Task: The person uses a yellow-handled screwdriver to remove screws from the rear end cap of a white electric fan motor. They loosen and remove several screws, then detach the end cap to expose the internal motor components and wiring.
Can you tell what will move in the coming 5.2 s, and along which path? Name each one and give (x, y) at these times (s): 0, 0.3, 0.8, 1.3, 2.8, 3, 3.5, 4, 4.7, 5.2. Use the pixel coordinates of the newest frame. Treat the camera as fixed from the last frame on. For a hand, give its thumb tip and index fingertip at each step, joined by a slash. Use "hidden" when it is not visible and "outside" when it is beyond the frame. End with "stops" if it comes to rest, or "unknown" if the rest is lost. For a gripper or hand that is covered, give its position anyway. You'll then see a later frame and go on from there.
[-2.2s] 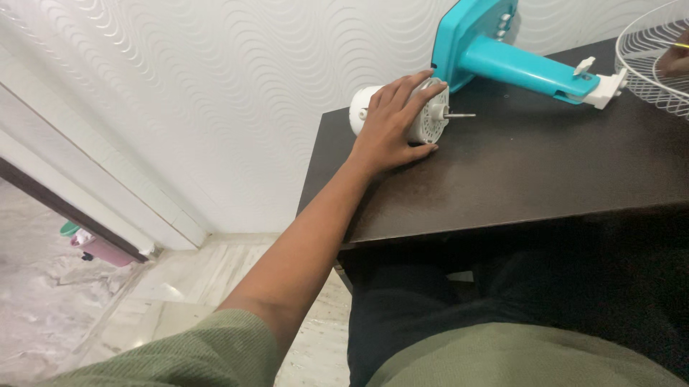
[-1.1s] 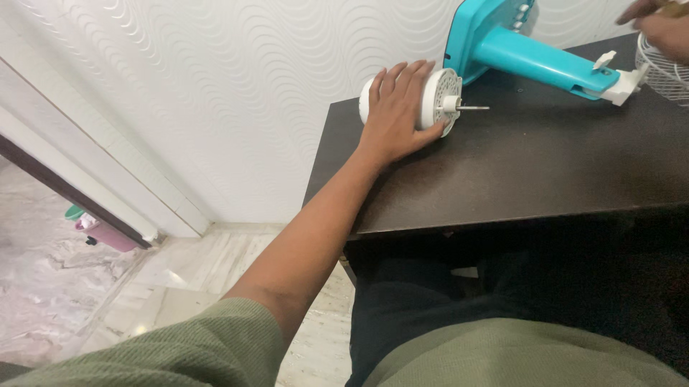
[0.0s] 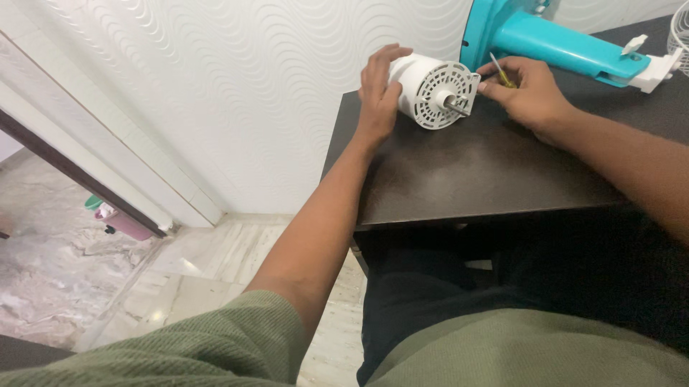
white fan motor: (423, 86) (424, 86) (426, 84) (436, 82) (442, 83) (452, 75) (433, 87) (425, 100) stops
white vented motor end cap: (447, 97) (448, 96) (451, 94) (471, 87) (491, 84) (502, 89) (462, 114) (451, 111) stops
yellow-handled screwdriver: (504, 76) (487, 84) (493, 86) (505, 78) (515, 71) (518, 88) (490, 77) (506, 82) (488, 73) (489, 75)
left hand: (400, 88)/(406, 56) (427, 93)/(404, 96) (438, 102)/(411, 98) (443, 86)/(437, 81) (428, 105)/(399, 48) (438, 105)/(407, 50) (406, 70)/(398, 66) (408, 74)/(396, 64) (432, 78)/(448, 71) (430, 74)/(452, 74)
right hand: (478, 88)/(478, 76) (464, 102)/(470, 71) (463, 120)/(473, 69) (467, 95)/(494, 58) (477, 100)/(489, 46) (501, 67)/(497, 61) (481, 80)/(495, 116) (467, 105)/(472, 82) (458, 97)/(464, 78) (463, 104)/(470, 91)

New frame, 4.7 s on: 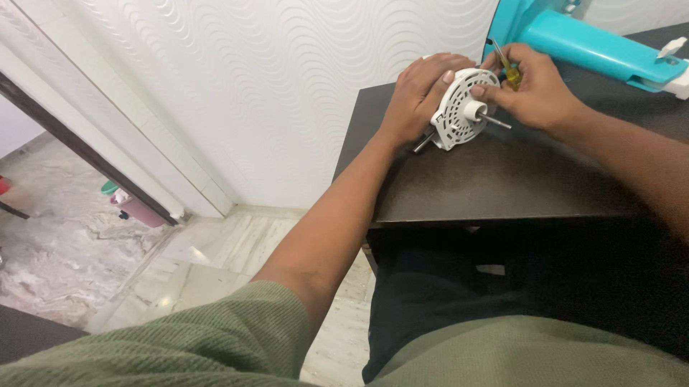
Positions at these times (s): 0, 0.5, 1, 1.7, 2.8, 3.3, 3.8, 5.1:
white vented motor end cap: (467, 109) (468, 112) (471, 100) (476, 104) (558, 81) hidden hidden hidden
yellow-handled screwdriver: (508, 69) (509, 71) (516, 79) (517, 84) (594, 44) hidden hidden (561, 77)
left hand: (450, 73)/(467, 66) (449, 68)/(471, 69) (454, 75)/(463, 60) (451, 75)/(454, 58) (463, 97)/(454, 57) (459, 95)/(451, 57) (459, 83)/(449, 56) (435, 89)/(419, 68)
right hand: (476, 93)/(483, 73) (481, 100)/(489, 87) (489, 95)/(495, 77) (499, 101)/(494, 95) (590, 56)/(572, 57) unknown

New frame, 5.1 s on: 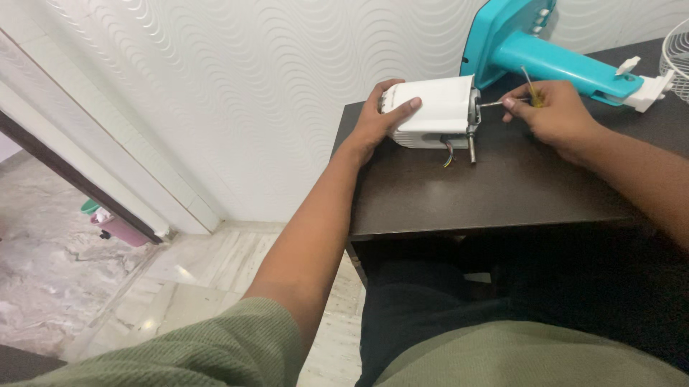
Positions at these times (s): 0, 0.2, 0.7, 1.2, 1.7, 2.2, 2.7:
white fan motor: (432, 111) (434, 108) (439, 110) (442, 106) (445, 107) (447, 106) (437, 113)
yellow-handled screwdriver: (533, 92) (543, 88) (540, 84) (508, 108) (505, 108) (516, 100) (512, 110)
left hand: (416, 104)/(401, 84) (423, 126)/(401, 77) (419, 117)/(403, 81) (433, 133)/(405, 81) (432, 137)/(409, 81) (432, 135)/(409, 83) (414, 148)/(403, 82)
right hand: (506, 103)/(503, 107) (511, 96)/(505, 93) (514, 93)/(510, 92) (475, 132)/(500, 90) (496, 135)/(505, 86) (500, 129)/(502, 86) (480, 139)/(498, 92)

